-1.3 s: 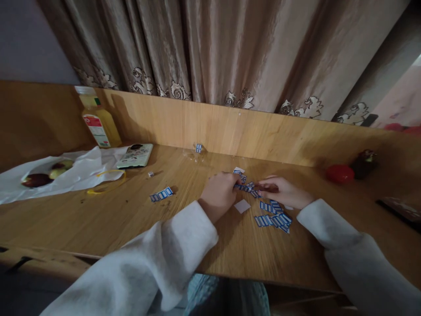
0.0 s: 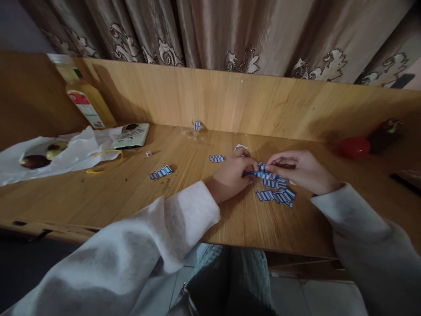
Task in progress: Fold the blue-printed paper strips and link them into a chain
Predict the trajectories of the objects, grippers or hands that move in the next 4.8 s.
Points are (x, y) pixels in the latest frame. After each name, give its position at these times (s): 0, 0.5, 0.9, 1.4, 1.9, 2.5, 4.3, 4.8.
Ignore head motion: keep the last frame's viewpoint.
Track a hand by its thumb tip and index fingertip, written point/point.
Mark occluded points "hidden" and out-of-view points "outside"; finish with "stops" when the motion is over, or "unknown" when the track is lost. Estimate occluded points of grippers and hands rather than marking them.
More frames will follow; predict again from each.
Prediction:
bunch of blue-printed paper strips: (257, 174) (252, 173) (257, 173) (260, 174) (260, 175) (235, 140) (246, 173) (248, 174)
left hand: (252, 177)/(259, 175) (248, 177)/(253, 174) (257, 180)/(258, 173) (252, 175)/(258, 174) (251, 176)/(257, 176) (234, 146)/(238, 143) (241, 175)/(245, 175) (241, 175)/(246, 174)
right hand: (266, 168)/(267, 168) (259, 175)/(257, 176) (262, 176)/(256, 171) (259, 177)/(260, 175) (260, 179)/(259, 177) (275, 163)/(275, 158) (265, 174)/(258, 174) (258, 171)/(254, 172)

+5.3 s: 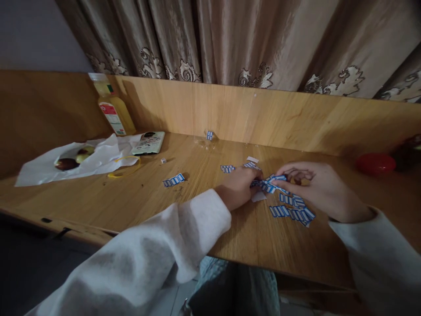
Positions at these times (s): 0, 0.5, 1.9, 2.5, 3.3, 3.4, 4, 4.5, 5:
bunch of blue-printed paper strips: (263, 185) (267, 186) (270, 188) (272, 189) (270, 188) (272, 188) (275, 190) (275, 192) (278, 192)
left hand: (262, 189)/(264, 186) (265, 195)/(268, 189) (267, 189)/(274, 191) (265, 189)/(277, 190) (263, 190)/(270, 185) (267, 191)/(269, 185) (272, 192)/(267, 189) (266, 194)/(268, 193) (272, 196)/(277, 193)
right hand: (275, 184)/(274, 181) (270, 186)/(268, 189) (270, 194)/(271, 189) (275, 194)/(273, 191) (275, 193)/(274, 188) (275, 193)/(273, 188) (270, 197)/(266, 190) (272, 196)/(267, 191) (272, 198)/(273, 194)

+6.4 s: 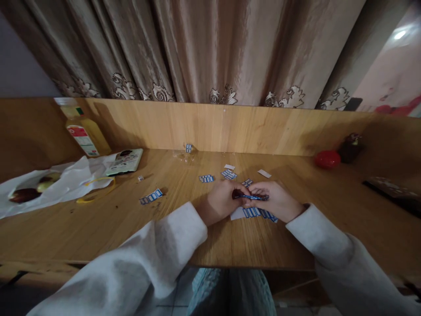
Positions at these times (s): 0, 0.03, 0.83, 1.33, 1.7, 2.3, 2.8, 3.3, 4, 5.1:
bunch of blue-printed paper strips: (251, 197) (251, 196) (234, 181) (238, 187) (237, 188) stops
left hand: (247, 202)/(251, 199) (246, 202)/(251, 199) (228, 182)/(233, 182) (231, 186)/(235, 185) (230, 187)/(234, 187) stops
right hand: (245, 204)/(245, 200) (245, 204)/(245, 200) (251, 184)/(244, 179) (252, 184)/(249, 185) (254, 189)/(253, 188) (251, 186)/(248, 185) (250, 187)/(243, 185) (255, 189)/(255, 192) (254, 197)/(251, 188) (255, 197)/(250, 187)

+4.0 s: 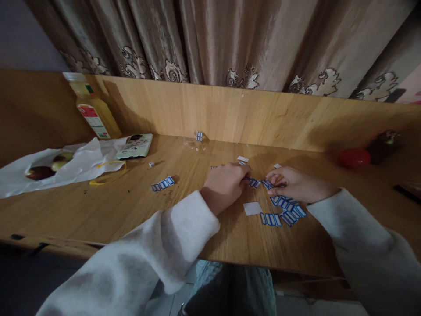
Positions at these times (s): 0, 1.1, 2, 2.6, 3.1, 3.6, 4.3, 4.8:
bunch of blue-printed paper strips: (252, 183) (250, 181) (250, 182) (250, 183) (251, 183) (250, 183) (258, 186) (260, 187)
small blue-printed paper strip: (267, 184) (266, 187) (269, 189) (271, 191) (281, 183) (278, 194) (268, 192) hidden
left hand: (245, 180)/(248, 180) (243, 179)/(246, 179) (244, 180)/(246, 179) (244, 181)/(247, 182) (244, 181)/(246, 181) (245, 181)/(247, 181) (253, 185)/(255, 183) (260, 202)/(261, 189)
right hand: (268, 191)/(265, 181) (269, 191)/(265, 180) (271, 193)/(268, 184) (272, 195)/(269, 192) (277, 187)/(278, 175) (276, 195)/(268, 176) (267, 194)/(266, 188) (264, 187)/(261, 189)

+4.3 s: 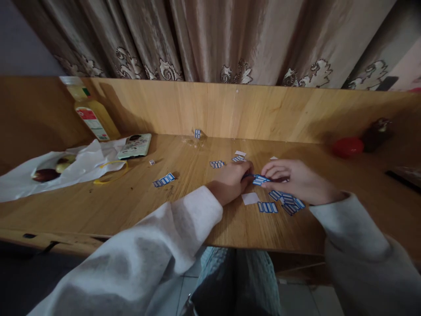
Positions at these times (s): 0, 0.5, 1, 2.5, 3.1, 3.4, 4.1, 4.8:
left hand: (250, 177)/(252, 176) (257, 193)/(258, 180) (252, 180)/(254, 178) (248, 179)/(252, 179) stops
right hand: (263, 185)/(262, 179) (260, 178)/(258, 180) (259, 181)/(255, 177) (262, 186)/(259, 178) (259, 181)/(255, 180) (264, 178)/(261, 164) (292, 193)/(280, 186) (285, 191)/(283, 191)

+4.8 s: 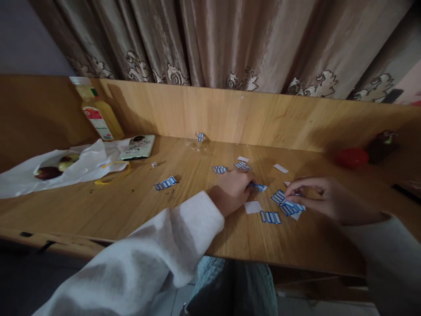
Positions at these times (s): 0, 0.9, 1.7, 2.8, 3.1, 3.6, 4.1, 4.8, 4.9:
right hand: (289, 201)/(287, 200) (261, 189)/(263, 191) (262, 192)/(258, 182) (280, 209)/(279, 206) (288, 209)/(281, 204) (281, 220)/(278, 214) (276, 196)/(275, 201) (259, 196)/(258, 194) (265, 196)/(258, 193)

